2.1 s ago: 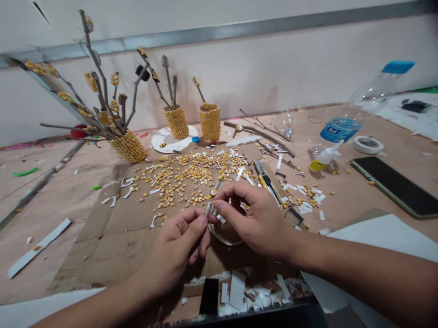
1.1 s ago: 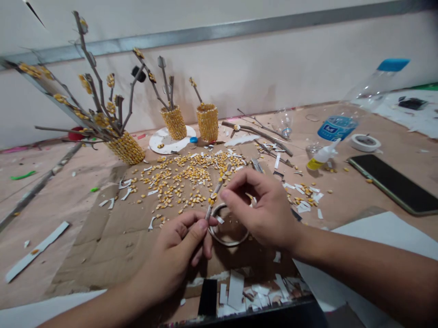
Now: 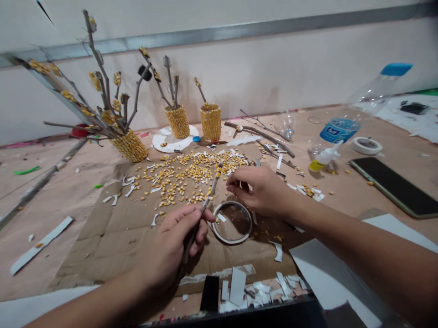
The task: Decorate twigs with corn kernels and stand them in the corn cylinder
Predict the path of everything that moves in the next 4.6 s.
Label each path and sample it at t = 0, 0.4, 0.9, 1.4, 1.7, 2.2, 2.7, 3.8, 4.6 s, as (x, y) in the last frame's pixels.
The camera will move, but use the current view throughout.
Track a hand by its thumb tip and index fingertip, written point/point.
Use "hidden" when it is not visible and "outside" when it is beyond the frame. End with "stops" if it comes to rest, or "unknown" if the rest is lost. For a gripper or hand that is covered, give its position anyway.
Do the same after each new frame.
twig decorated with corn kernels: (203, 210) (206, 214) (210, 216) (202, 221) (205, 219) (192, 203) (190, 204) (203, 215) (205, 221)
left hand: (204, 208)/(211, 218) (209, 214)/(212, 224) (214, 216)/(211, 238) (205, 209)/(216, 222) (207, 210)/(217, 224) (195, 198)/(205, 204) (193, 195)/(203, 203) (207, 203)/(212, 223) (210, 207)/(209, 227)
right hand: (230, 186)/(230, 190) (220, 206)/(211, 193) (221, 207)/(213, 195) (220, 203)/(214, 181) (220, 199)/(215, 180) (233, 176)/(225, 178) (223, 184)/(213, 182) (211, 208)/(213, 210) (214, 208)/(225, 205)

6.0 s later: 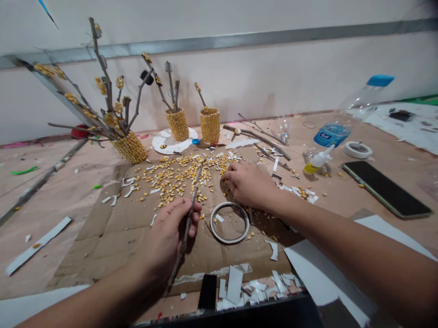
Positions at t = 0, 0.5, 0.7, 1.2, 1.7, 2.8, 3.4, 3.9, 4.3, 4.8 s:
twig decorated with corn kernels: (190, 212) (188, 214) (186, 215) (191, 216) (201, 216) (208, 215) (183, 210) (178, 210) (199, 210) (207, 207)
left hand: (198, 199)/(199, 209) (196, 200)/(195, 209) (195, 199)/(195, 208) (199, 202)/(200, 213) (205, 208)/(207, 220) (213, 215)/(215, 232) (185, 194)/(190, 204) (183, 191)/(188, 201) (204, 204)/(205, 215) (208, 204)/(214, 216)
right hand: (230, 181)/(223, 183) (218, 184)/(215, 185) (218, 192)/(207, 195) (224, 188)/(223, 191) (213, 199)/(211, 206) (216, 201)/(220, 207) (210, 201)/(203, 198) (209, 198)/(206, 200) (207, 180)/(216, 189) (210, 182)/(219, 189)

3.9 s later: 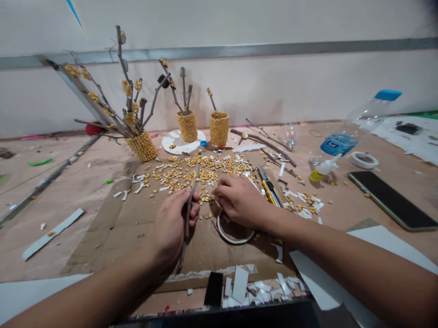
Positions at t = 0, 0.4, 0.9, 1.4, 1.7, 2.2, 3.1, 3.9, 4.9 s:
twig decorated with corn kernels: (190, 206) (210, 207) (218, 205) (235, 158) (238, 132) (234, 119) (223, 98) stops
left hand: (195, 189)/(198, 199) (215, 201)/(215, 213) (220, 202)/(223, 215) (210, 197)/(213, 200) (202, 193)/(206, 195) (200, 195)/(206, 198) (206, 200)/(209, 199) (214, 208)/(213, 209) (226, 212)/(219, 219)
right hand: (217, 197)/(214, 199) (220, 179)/(227, 188) (223, 181)/(230, 189) (252, 130)/(258, 136) (247, 113)/(252, 115) (241, 103)/(243, 104) (224, 90)/(227, 90) (249, 116)/(253, 123) (277, 157)/(284, 162)

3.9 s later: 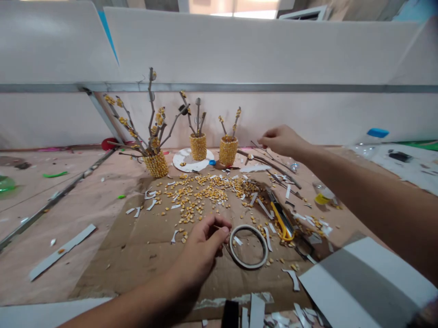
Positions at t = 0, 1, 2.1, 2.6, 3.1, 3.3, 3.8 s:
thin dark curved twig: hidden (295, 185) (324, 216) (328, 221) (222, 200) (220, 212) (219, 222)
left hand: (233, 228)/(230, 229) (245, 233)/(237, 239) (243, 237)/(238, 244) (242, 238)/(238, 245) (244, 234)/(235, 222) (242, 231)/(238, 233) (251, 236)/(242, 240)
right hand: (259, 141)/(263, 147) (286, 179)/(293, 185) (337, 230)/(342, 241) (342, 246)/(345, 251) (251, 225)/(251, 233) (243, 229)/(244, 236) (247, 235)/(248, 244)

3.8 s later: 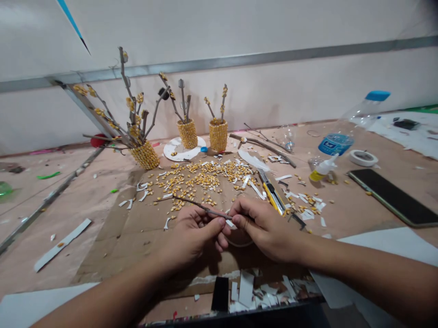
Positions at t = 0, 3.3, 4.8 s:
long grey bare twig: (268, 139) (261, 144) (226, 231)
left hand: (233, 218)/(227, 223) (187, 190)/(194, 191) (239, 236)/(229, 239)
right hand: (232, 217)/(233, 226) (249, 132)/(251, 141) (244, 188)/(241, 197)

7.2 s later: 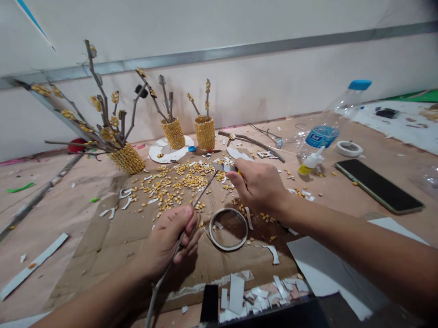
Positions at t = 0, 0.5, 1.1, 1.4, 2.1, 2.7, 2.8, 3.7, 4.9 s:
long grey bare twig: (181, 239) (188, 252) (195, 245) (198, 245) (196, 241) (216, 223) (222, 217) (205, 196) (207, 195)
yellow utility knife: (236, 169) (241, 172) (229, 218) (228, 219) (238, 202) (258, 174) (263, 169) (237, 198) (229, 196)
left hand: (197, 204)/(191, 233) (206, 216)/(203, 234) (212, 219)/(203, 239) (215, 222)/(202, 249) (210, 225)/(216, 233) (215, 230)/(217, 231) (218, 231)/(219, 235) (199, 212)/(206, 224) (198, 210)/(195, 234)
right hand: (224, 171)/(234, 180) (235, 177)/(244, 189) (218, 225)/(228, 223) (215, 226)/(225, 226) (221, 206)/(214, 193) (239, 174)/(235, 177) (241, 171)/(236, 168) (227, 201)/(231, 201) (214, 203)/(231, 194)

